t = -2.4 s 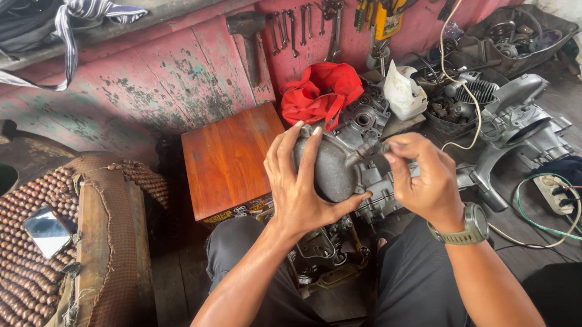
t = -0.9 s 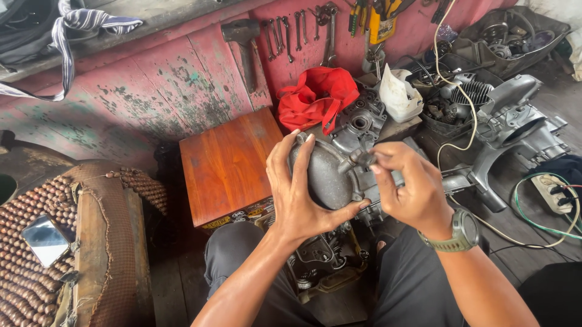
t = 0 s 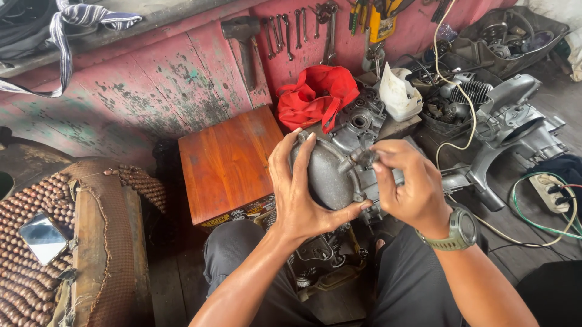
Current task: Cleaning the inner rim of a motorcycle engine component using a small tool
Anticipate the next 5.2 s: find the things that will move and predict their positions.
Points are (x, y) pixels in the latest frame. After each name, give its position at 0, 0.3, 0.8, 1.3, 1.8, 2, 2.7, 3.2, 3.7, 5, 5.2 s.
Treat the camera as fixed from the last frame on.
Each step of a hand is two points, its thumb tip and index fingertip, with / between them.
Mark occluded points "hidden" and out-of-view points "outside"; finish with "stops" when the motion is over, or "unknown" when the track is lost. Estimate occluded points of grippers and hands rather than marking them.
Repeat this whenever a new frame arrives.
round gray metal engine cover: (329, 175) (331, 176) (337, 181) (339, 182) (339, 189) (340, 191) (338, 194) (347, 205) (351, 208) (347, 212) (348, 212)
left hand: (368, 204)/(312, 138) (369, 209)/(316, 138) (370, 214)/(324, 139) (367, 211)/(328, 143) (365, 216)/(332, 141) (362, 215)/(337, 144) (336, 199)/(342, 144) (331, 198)/(363, 160) (324, 194)/(368, 163) (313, 187)/(367, 182) (312, 189)/(365, 186)
right hand: (379, 167)/(385, 160) (380, 167)/(383, 158) (387, 164)/(377, 150) (387, 153)/(378, 144) (377, 148)/(374, 142) (374, 159)/(368, 152) (380, 146)/(377, 142) (374, 156)/(367, 150) (385, 155)/(374, 149) (376, 150)/(371, 148) (378, 158)/(372, 152)

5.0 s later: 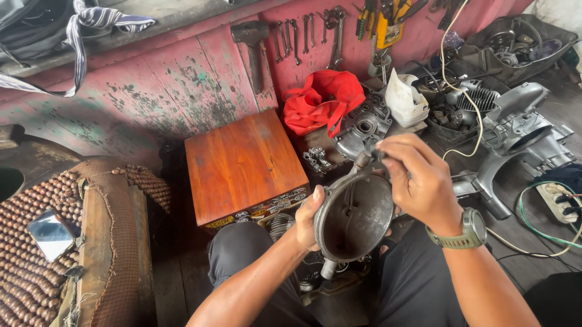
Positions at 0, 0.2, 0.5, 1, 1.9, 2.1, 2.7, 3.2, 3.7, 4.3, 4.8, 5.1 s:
round gray metal engine cover: (356, 216) (356, 216) (357, 218) (349, 206) (303, 192) (307, 186) (283, 185) (274, 179) (286, 178) (322, 165) (316, 148) (312, 143)
blue-handled toothbrush: (379, 154) (381, 161) (381, 161) (383, 152) (326, 159) (333, 153) (331, 139) (312, 124) (344, 138) (399, 152) (371, 128) (365, 128)
left hand: (322, 191)/(376, 186) (321, 192)/(373, 191) (321, 185)/(360, 190) (305, 175)/(354, 170) (82, 208)/(45, 219) (74, 204)/(33, 222) (173, 201)/(255, 193) (166, 207)/(231, 183) (229, 172)/(273, 152) (268, 151)/(317, 142) (265, 141)/(310, 129) (259, 138)/(304, 123)
right hand: (386, 155)/(380, 152) (389, 162)/(382, 157) (386, 160)/(380, 155) (381, 159)/(372, 157) (312, 163)/(313, 158) (318, 157)/(319, 151) (314, 143)/(318, 142) (299, 132)/(300, 127) (343, 149)/(321, 124) (401, 159)/(378, 147) (383, 134)/(369, 129) (378, 130)/(361, 130)

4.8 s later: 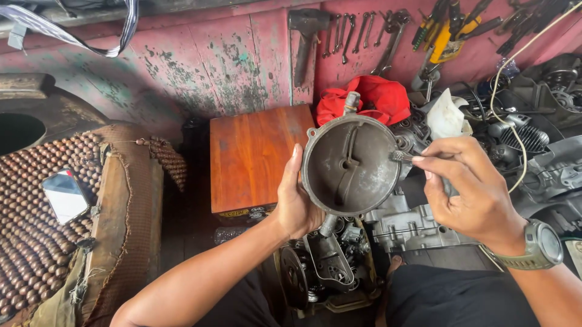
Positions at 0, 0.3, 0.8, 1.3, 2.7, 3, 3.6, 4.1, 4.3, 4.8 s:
blue-handled toothbrush: (420, 159) (416, 159) (416, 163) (414, 171) (417, 170) (415, 173) (407, 173) (402, 179) (393, 190) (408, 174)
left hand: (298, 147)/(347, 143) (292, 143)/(343, 135) (298, 147)/(342, 135) (303, 155)/(346, 138) (319, 167)/(356, 128) (317, 160)/(352, 134) (306, 153)/(361, 144) (306, 156)/(360, 144) (302, 156)/(355, 138) (308, 155)/(351, 142)
right hand: (433, 168)/(419, 160) (430, 164)/(412, 160) (438, 168)/(421, 162) (437, 181)/(404, 171) (422, 178)/(408, 175) (426, 184)/(407, 176) (423, 185)/(401, 177) (408, 190)/(392, 182) (406, 201)/(385, 197) (416, 185)/(399, 180)

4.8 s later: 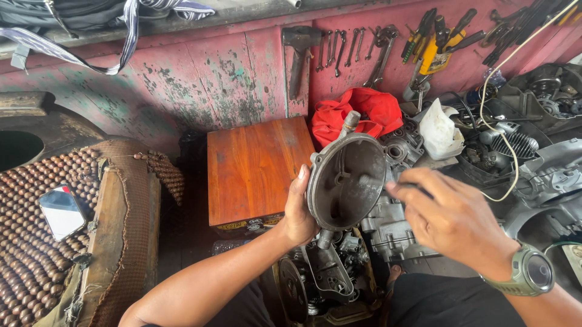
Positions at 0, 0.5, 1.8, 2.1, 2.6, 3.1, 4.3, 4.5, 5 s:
round gray metal engine cover: (347, 182) (346, 181) (346, 177) (358, 186) (359, 186) (373, 191) (394, 210) (391, 208) (387, 201)
blue-handled toothbrush: (400, 185) (404, 176) (420, 184) (429, 174) (422, 177) (408, 168) (441, 169) (448, 167) (443, 167)
left hand: (303, 168)/(344, 154) (301, 164)/(343, 155) (300, 154)/(343, 147) (313, 161)/(356, 155) (323, 162)/(361, 157) (358, 167)/(390, 166) (379, 178)/(414, 201) (377, 179)/(409, 191) (365, 175)/(406, 181)
right hand: (409, 195)/(392, 190) (418, 186)/(402, 177) (434, 198)/(446, 171) (442, 173)/(463, 154) (423, 181)/(444, 146) (400, 179)/(401, 157) (428, 183)/(428, 168) (434, 182)/(434, 167) (432, 179)/(431, 165)

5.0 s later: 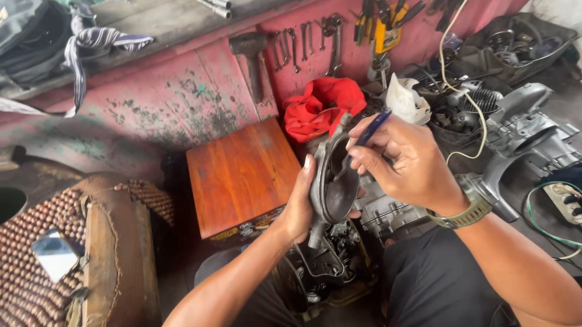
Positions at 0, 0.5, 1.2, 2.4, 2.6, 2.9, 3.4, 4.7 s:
blue-handled toothbrush: (364, 138) (356, 146) (353, 150) (409, 127) (378, 133) (384, 133) (403, 125) (375, 135)
left hand: (308, 160)/(354, 158) (299, 160)/(349, 152) (307, 161)/(354, 170) (279, 153)/(319, 139) (284, 156)/(333, 143) (275, 160)/(340, 144) (284, 157)/(335, 143) (285, 158)/(335, 148)
right hand: (356, 151)/(354, 139) (349, 159)/(345, 143) (343, 162)/(345, 154) (395, 129)/(405, 115) (366, 138)/(380, 122) (369, 137)/(382, 122) (391, 124)/(404, 114) (363, 136)/(373, 127)

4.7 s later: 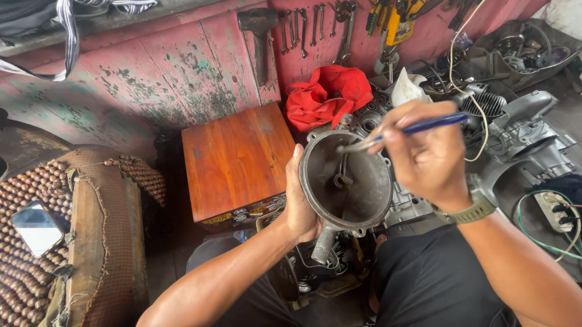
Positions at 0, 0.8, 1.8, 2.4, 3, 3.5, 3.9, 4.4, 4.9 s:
blue-handled toothbrush: (404, 132) (423, 139) (413, 133) (417, 134) (418, 140) (417, 138) (414, 140) (443, 138) (426, 135)
right hand: (389, 132)/(402, 123) (404, 136)/(421, 123) (397, 131)/(413, 121) (403, 137)/(417, 125) (402, 146)/(407, 134) (403, 142)/(411, 130) (401, 142)/(408, 133) (425, 137)/(440, 129) (412, 132)/(424, 127)

